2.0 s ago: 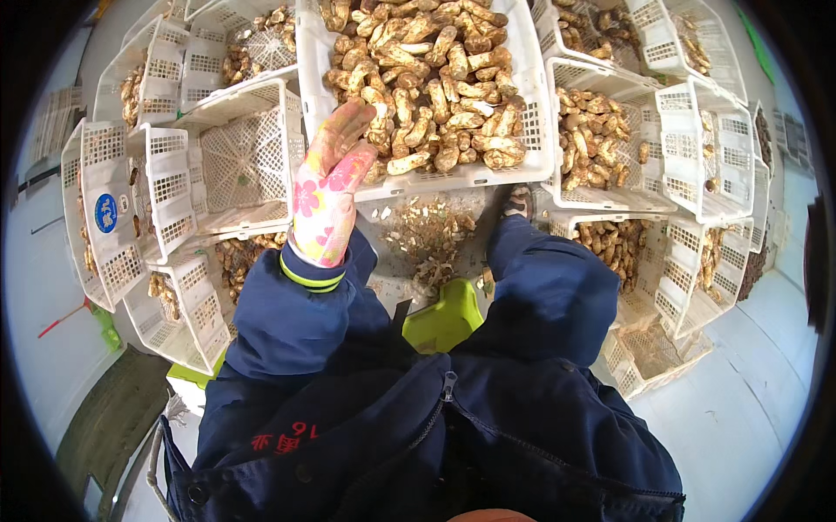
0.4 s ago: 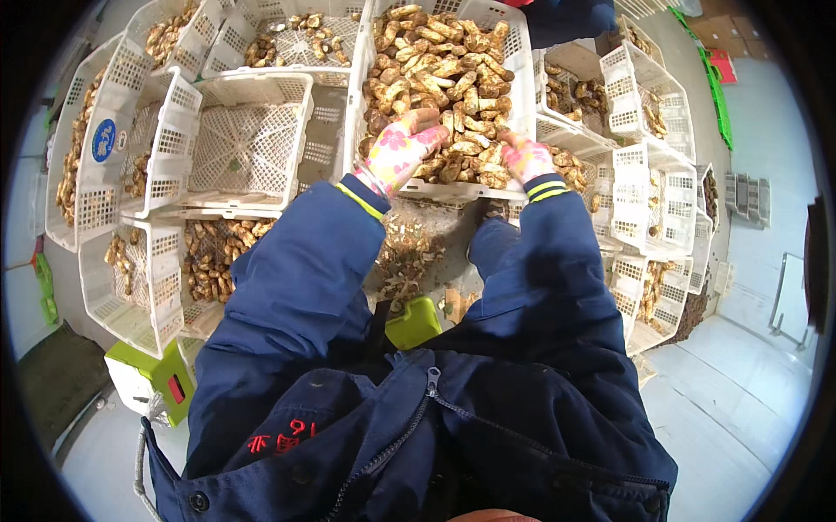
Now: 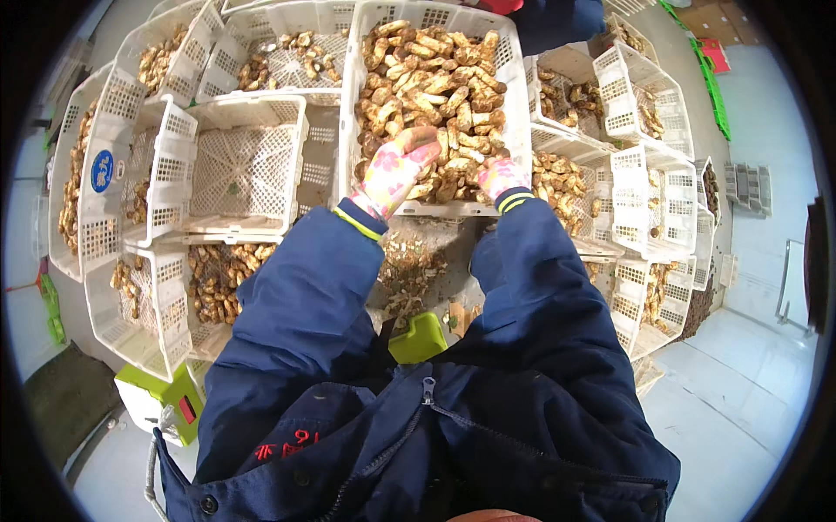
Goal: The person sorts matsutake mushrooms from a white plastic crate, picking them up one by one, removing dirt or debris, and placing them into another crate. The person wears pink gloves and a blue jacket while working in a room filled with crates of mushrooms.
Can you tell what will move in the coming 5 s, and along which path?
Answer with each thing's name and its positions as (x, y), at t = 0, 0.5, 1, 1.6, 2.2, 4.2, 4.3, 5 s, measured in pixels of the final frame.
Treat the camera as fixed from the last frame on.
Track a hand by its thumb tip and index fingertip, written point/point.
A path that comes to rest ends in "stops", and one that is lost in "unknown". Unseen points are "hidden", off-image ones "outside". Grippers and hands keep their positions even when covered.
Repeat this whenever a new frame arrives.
large brown-capped matsutake mushroom: hidden (461, 155) (450, 164) (382, 150) (337, 133) (450, 149) (452, 150) (445, 153)
long-stemmed matsutake mushroom: hidden hidden hidden hidden (302, 100) (417, 145) (418, 146) (495, 149)
dark-capped matsutake mushroom: hidden hidden hidden hidden hidden (500, 130) (499, 130) (532, 128)
left hand: (429, 145)/(432, 132) (445, 152)/(464, 142) (440, 149)/(447, 133) (385, 121)/(393, 111) (320, 102)/(340, 88) (446, 167)/(446, 138) (448, 169)/(448, 140) (441, 163)/(454, 134)
right hand: (476, 173)/(484, 170) (492, 176)/(467, 159) (520, 150)/(506, 141) (480, 151)/(492, 131) (436, 114)/(438, 92) (490, 143)/(482, 125) (491, 142)/(482, 121) (519, 138)/(515, 111)

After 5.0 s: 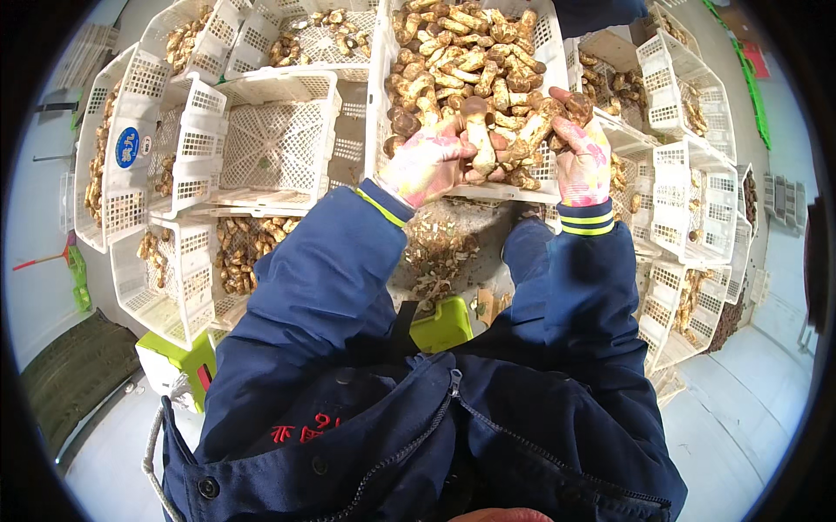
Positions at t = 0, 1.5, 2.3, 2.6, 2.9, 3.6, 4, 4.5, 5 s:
large brown-capped matsutake mushroom: (478, 132) (505, 149) (512, 135) (524, 140) (530, 140) (496, 130) (496, 139) (524, 136) (511, 127)
long-stemmed matsutake mushroom: (533, 130) (526, 123) (641, 157) (634, 161) (694, 124) hidden hidden hidden hidden
dark-capped matsutake mushroom: (573, 111) hidden (652, 168) (637, 173) hidden hidden hidden hidden hidden
left hand: (473, 142)/(489, 113) (487, 146)/(489, 130) (499, 138)/(513, 128) (515, 150)/(522, 141) (522, 158)/(524, 138) (481, 146)/(489, 137) (471, 147)/(477, 135) (498, 200)/(514, 187) (478, 131)/(485, 122)
right hand: (559, 120)/(555, 92) (527, 136)/(519, 120) (651, 165)/(647, 148) (648, 158)/(648, 149) (707, 124)/(695, 119) (510, 129)/(506, 102) (503, 145)/(501, 112) (548, 124)/(538, 102) (525, 138)/(526, 99)

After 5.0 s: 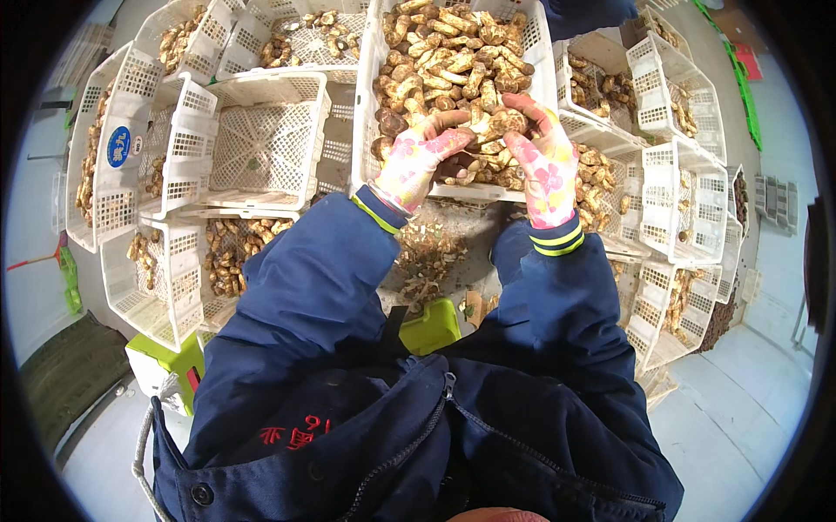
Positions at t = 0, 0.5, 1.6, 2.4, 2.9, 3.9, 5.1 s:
large brown-capped matsutake mushroom: (496, 127) (494, 123) (490, 123) (483, 120) (492, 128) (479, 128) (488, 132)
left hand: (463, 131)/(471, 122) (469, 139)/(477, 135) (474, 142)/(481, 129) (460, 138)/(471, 133) (468, 153)/(476, 147) (458, 143)/(471, 137) (486, 167)/(488, 154)
right hand: (510, 137)/(511, 98) (487, 136)/(488, 107) (488, 134)/(493, 106) (484, 135)/(482, 109) (509, 122)/(495, 104) (482, 136)/(477, 113) (509, 136)/(484, 114)

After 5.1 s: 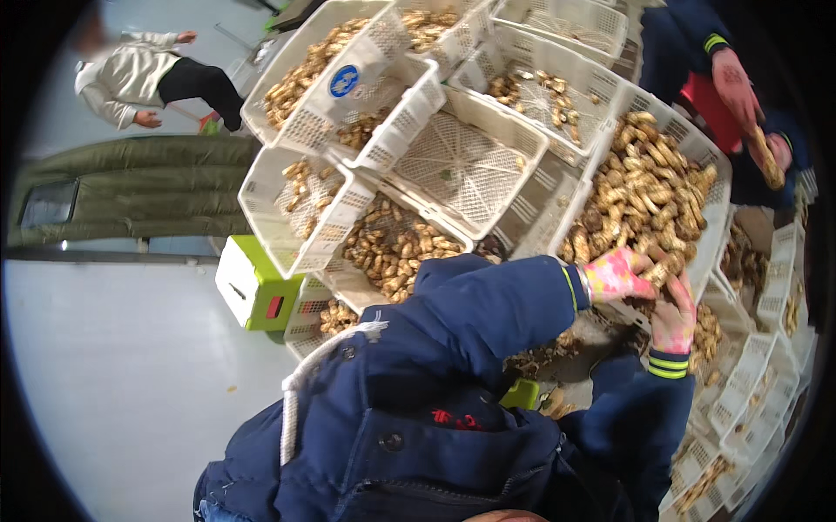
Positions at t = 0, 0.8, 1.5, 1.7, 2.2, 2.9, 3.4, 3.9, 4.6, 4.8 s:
large brown-capped matsutake mushroom: (664, 268) (660, 271) (644, 234) (619, 189) (543, 117) hidden hidden hidden hidden hidden
handful of matsutake mushrooms: hidden hidden hidden hidden hidden hidden (615, 230) (602, 209) (605, 216) (608, 227)
left hand: (652, 295)/(655, 285) (651, 291)/(666, 279) (633, 237)/(644, 236) (613, 200)/(618, 187) (539, 126)/(533, 117) (595, 173)/(611, 185) (618, 210)/(626, 223) (612, 204)/(619, 197) (612, 231)/(618, 212) (622, 237)/(626, 209)
right hand: (676, 279)/(666, 251) (676, 273)/(668, 252) (704, 272)/(687, 251) (723, 281)/(709, 258) (731, 294)/(718, 271) (655, 277)/(658, 254) (642, 255)/(648, 243) (669, 208)/(674, 193) (648, 220)/(652, 206) (674, 219)/(677, 206)

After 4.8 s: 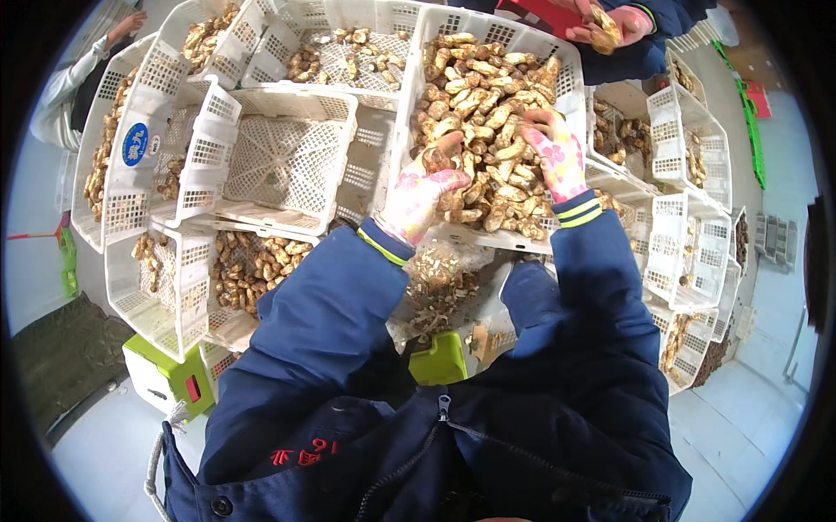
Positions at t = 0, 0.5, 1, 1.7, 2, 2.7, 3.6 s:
handful of matsutake mushrooms: (444, 172) (378, 129) (428, 153) (363, 133) (375, 139) (398, 123) (492, 185)
left hand: (463, 178)/(461, 143) (365, 121)/(381, 82) (433, 150)/(448, 134) (353, 114)/(369, 89) (384, 126)/(393, 114) (384, 110)/(410, 88) (451, 131)/(510, 147)
right hand: (524, 132)/(524, 117) (508, 127)/(492, 106) (557, 147)/(556, 134) (463, 135)/(462, 108) (471, 128)/(472, 117) (492, 172)/(503, 151) (561, 186)/(555, 155)

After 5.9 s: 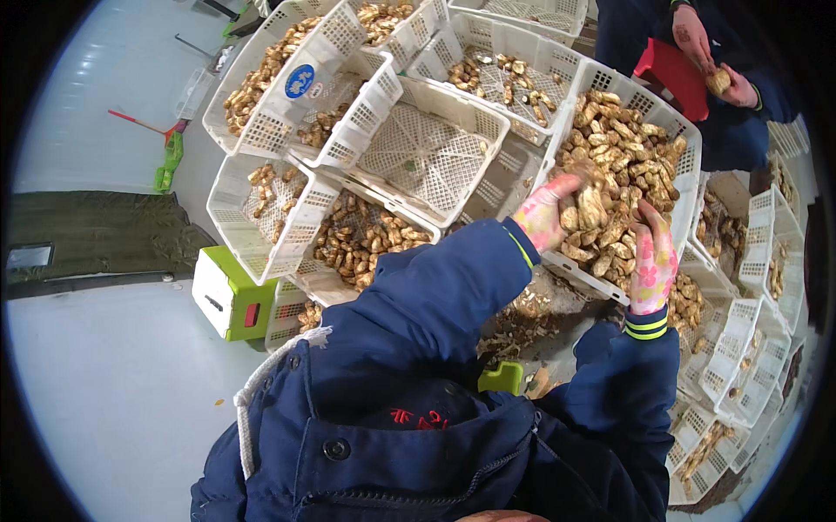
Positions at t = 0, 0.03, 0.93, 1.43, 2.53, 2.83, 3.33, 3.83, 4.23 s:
thick matsutake mushroom with brown cap: hidden hidden hidden hidden (653, 246) (671, 259) hidden hidden hidden
left hand: (573, 171)/(587, 167) (563, 161)/(578, 159) (564, 131)/(586, 141) (535, 118)/(559, 122) (637, 269)/(634, 265) (611, 296)/(603, 297) (612, 289)/(609, 283) (613, 257)/(614, 241) (621, 226)/(630, 223)
right hand: (638, 227)/(640, 207) (644, 224)/(644, 205) (679, 251)/(680, 241) (633, 245)/(636, 222) (657, 256)/(656, 244) (665, 272)/(663, 259) (688, 243)/(695, 232) (645, 202)/(650, 186) (679, 211)/(682, 186)

